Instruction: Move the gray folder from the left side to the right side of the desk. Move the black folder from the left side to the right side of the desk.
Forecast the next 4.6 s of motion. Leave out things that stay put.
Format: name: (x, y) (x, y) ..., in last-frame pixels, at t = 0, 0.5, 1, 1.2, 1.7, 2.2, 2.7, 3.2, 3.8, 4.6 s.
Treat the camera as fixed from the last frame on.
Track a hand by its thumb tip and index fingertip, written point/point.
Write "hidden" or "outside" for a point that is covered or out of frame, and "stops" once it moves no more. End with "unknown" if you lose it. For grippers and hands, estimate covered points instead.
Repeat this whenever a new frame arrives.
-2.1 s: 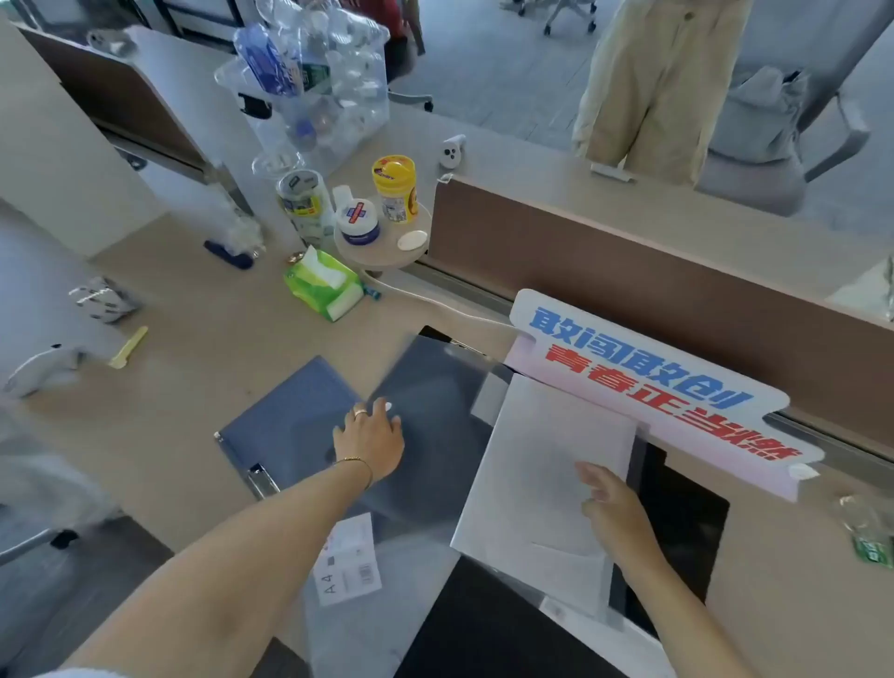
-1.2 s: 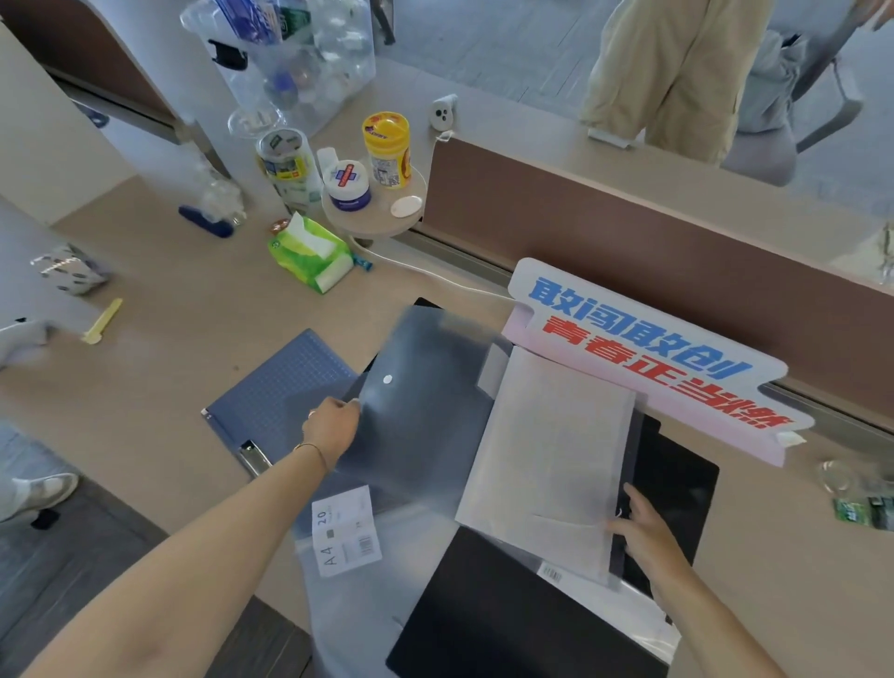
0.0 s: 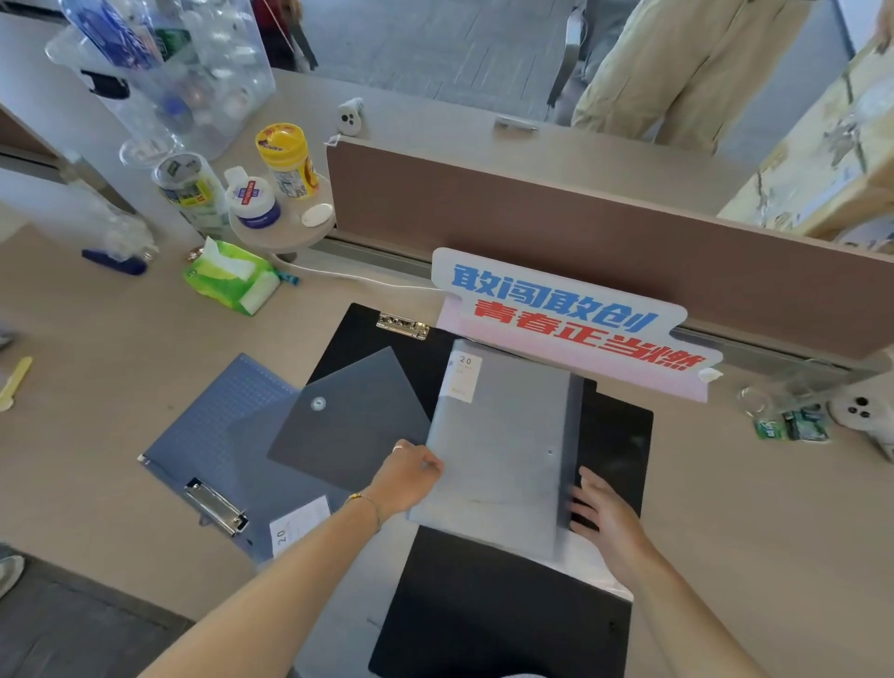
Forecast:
translucent gray folder: (503, 450) (511, 443) (609, 479) (689, 518) (777, 578) (758, 558) stops
black folder with white spine label: (517, 580) (517, 580) (517, 580) (517, 580) (517, 580) (517, 580) (517, 580) (517, 580) (544, 547) (560, 536)
left hand: (438, 464)/(441, 474) (466, 444)/(461, 429) (537, 523)/(539, 476) (613, 538)/(619, 510) (715, 572)/(715, 561) (697, 540)/(695, 535) (706, 530)/(697, 513) (651, 496)/(654, 461) (439, 501)/(436, 481) (452, 474)/(445, 440)
right hand: (579, 482)/(580, 469) (568, 491)/(577, 469) (685, 527)/(682, 527) (776, 581)/(768, 562) (860, 630)/(869, 627) (840, 615)/(848, 575) (823, 598)/(861, 565) (744, 540)/(776, 490) (651, 601)/(639, 570) (668, 596)/(679, 530)

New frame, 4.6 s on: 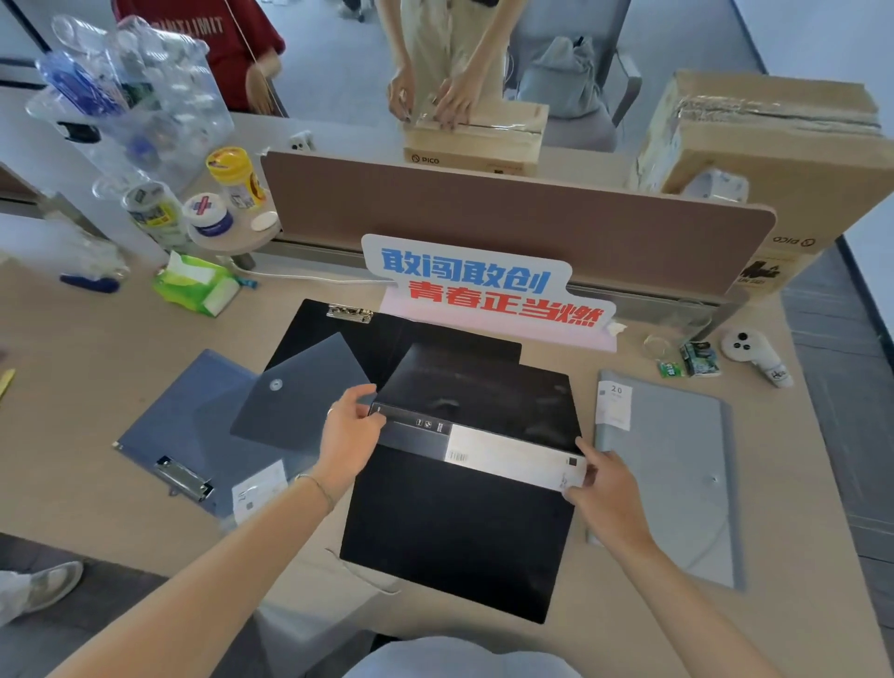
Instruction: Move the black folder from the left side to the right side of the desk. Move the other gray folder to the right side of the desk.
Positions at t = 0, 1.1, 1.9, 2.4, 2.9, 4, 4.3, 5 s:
black folder with white spine label: (475, 454) (468, 397) (629, 453) (672, 482) (677, 483) (658, 450) stops
left hand: (380, 411)/(375, 386) (453, 352)/(442, 332) (562, 409)/(557, 390) (617, 438)/(608, 423) (598, 450)/(621, 441) (597, 390)/(599, 375) (556, 387)/(558, 364) (323, 476)/(328, 452)
right hand: (566, 492)/(575, 441) (547, 367)/(571, 303) (694, 442)/(687, 426) (728, 468)/(726, 476) (732, 495)/(724, 470) (733, 429)/(728, 388) (677, 402)/(657, 356) (440, 418)/(414, 384)

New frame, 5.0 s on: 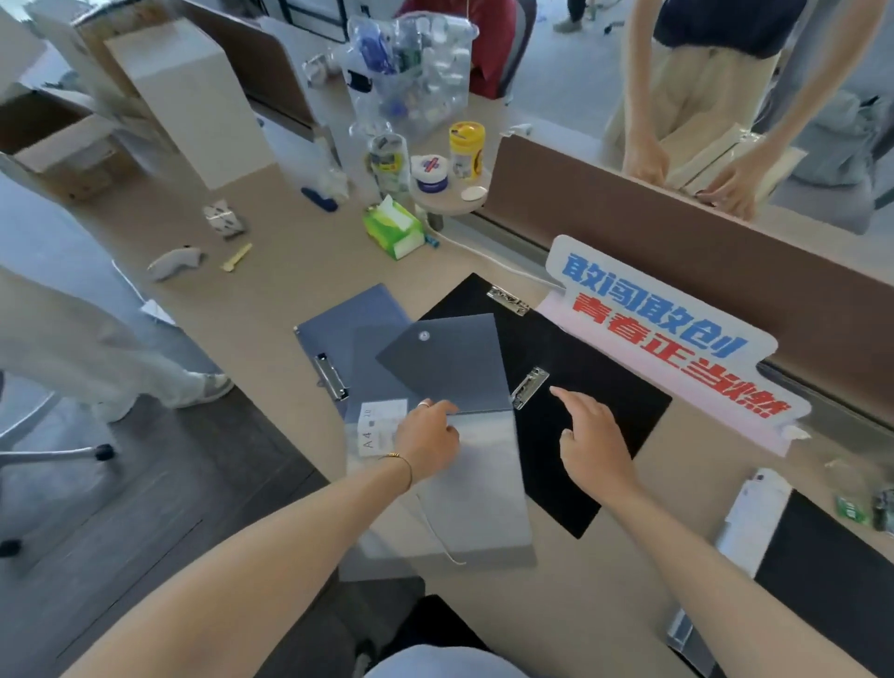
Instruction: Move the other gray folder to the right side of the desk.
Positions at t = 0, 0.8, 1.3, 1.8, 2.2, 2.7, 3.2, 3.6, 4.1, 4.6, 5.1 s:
translucent gray folder: (440, 440) (431, 441) (442, 423) (472, 377) (460, 391) (461, 400) (537, 405) (669, 439) (815, 570) (762, 609) (737, 616)
left hand: (445, 430)/(453, 411) (349, 427)/(358, 425) (352, 389)/(362, 377) (377, 352)/(352, 321) (435, 388)/(433, 380) (402, 412)/(410, 393) (464, 411)/(485, 380) (587, 428)/(612, 398) (758, 513)/(765, 488) (745, 566)/(748, 548) (724, 562)/(727, 555)
right hand: (571, 431)/(557, 388) (504, 421)/(502, 394) (532, 411)/(539, 377) (561, 397)/(568, 390) (509, 433)/(499, 428) (545, 394)/(561, 376) (611, 416)/(600, 416) (786, 465)/(764, 467) outside outside outside

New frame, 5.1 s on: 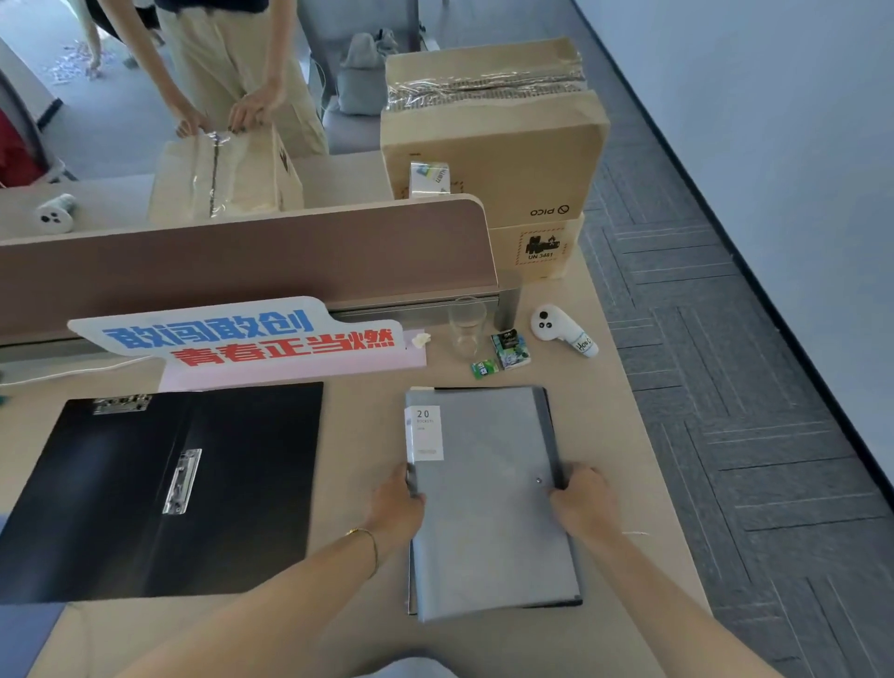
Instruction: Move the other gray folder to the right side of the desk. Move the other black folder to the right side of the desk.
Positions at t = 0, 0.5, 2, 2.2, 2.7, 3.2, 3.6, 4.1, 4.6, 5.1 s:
translucent gray folder: (489, 500) (490, 491) (477, 458) stops
black folder with white spine label: (165, 489) (165, 489) (165, 489) (165, 489) (165, 489) (174, 491) (149, 496) (139, 532) (210, 515) (209, 515)
left hand: (413, 497)/(418, 485) (409, 482)/(416, 446) (99, 529)/(85, 473) (38, 567)/(28, 514) outside outside outside outside (122, 567)/(142, 528) (121, 534)/(147, 529)
right hand: (550, 489)/(558, 485) (552, 476)/(546, 486) (210, 496)/(186, 452) (183, 514)/(155, 472) (211, 532)/(198, 489) (232, 536)/(216, 494) (233, 542)/(217, 496) (267, 531)/(280, 488) (303, 492)/(313, 483) (272, 548)/(290, 508)

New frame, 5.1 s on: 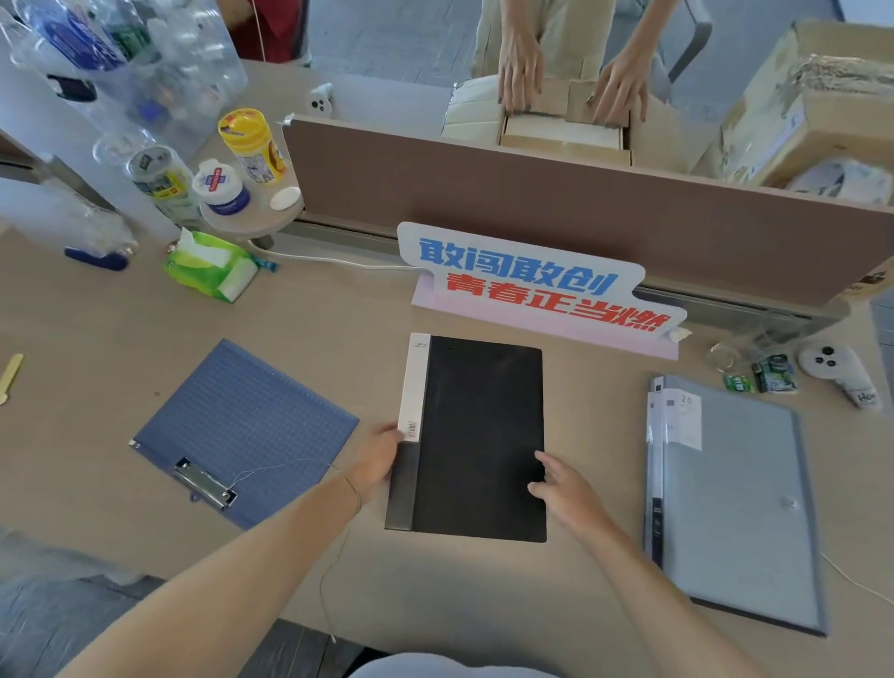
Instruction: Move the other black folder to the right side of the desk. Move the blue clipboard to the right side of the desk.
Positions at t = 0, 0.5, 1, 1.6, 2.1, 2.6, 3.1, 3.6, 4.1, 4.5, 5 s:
black folder with white spine label: (469, 436) (492, 438) (627, 469) (737, 511) (730, 505) (727, 505) (722, 462) stops
blue clipboard: (244, 433) (244, 433) (244, 433) (244, 433) (244, 433) (244, 433) (244, 433) (244, 433) (244, 433) (244, 433) (271, 431)
left hand: (401, 427)/(415, 430) (440, 427)/(436, 413) (549, 466)/(548, 440) (669, 482)/(676, 482) (672, 468)/(676, 482) (681, 470)/(675, 481) (667, 444)/(661, 424) (552, 443)/(559, 410) (348, 492)/(351, 462) (227, 513)/(218, 493) (181, 506)/(212, 486)
right hand: (530, 488)/(535, 455) (558, 483)/(563, 449) (728, 485)/(722, 481) (831, 525)/(825, 513) (807, 522)/(807, 503) (806, 530)/(809, 501) (814, 508)/(824, 469) (684, 464)/(671, 413) (470, 452)/(443, 413) (368, 454)/(351, 425) (310, 451)/(310, 445)

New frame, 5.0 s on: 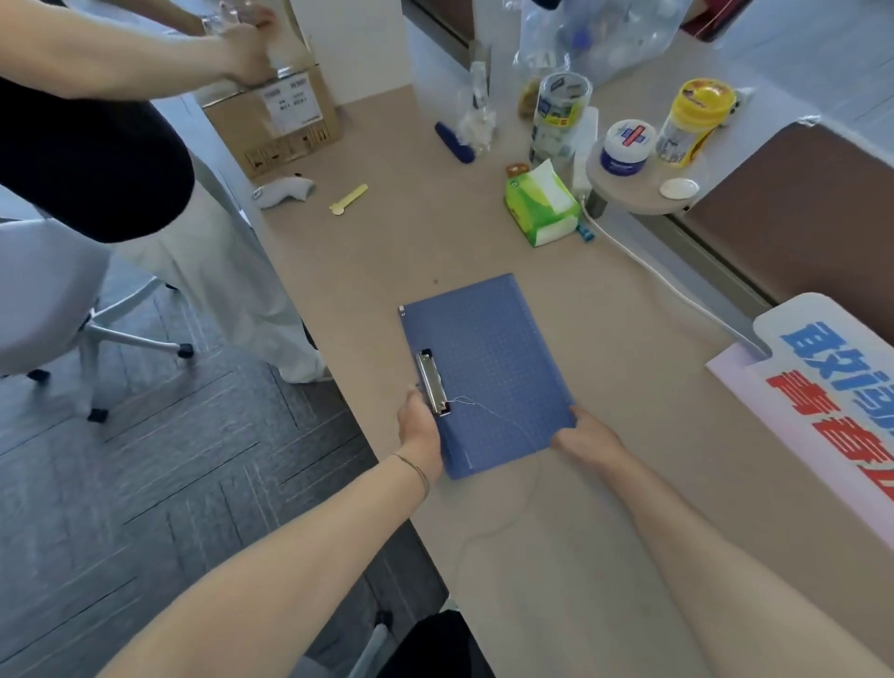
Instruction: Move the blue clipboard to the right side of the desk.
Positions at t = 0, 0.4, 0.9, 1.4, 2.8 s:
blue clipboard: (489, 375) (490, 369) (564, 395) (801, 541) outside
left hand: (418, 390)/(444, 392) (442, 384)/(443, 381) (483, 403)/(487, 389) (692, 524)/(699, 520) outside
right hand: (554, 437)/(545, 426) (558, 449)/(545, 416) (671, 458)/(660, 434) outside outside

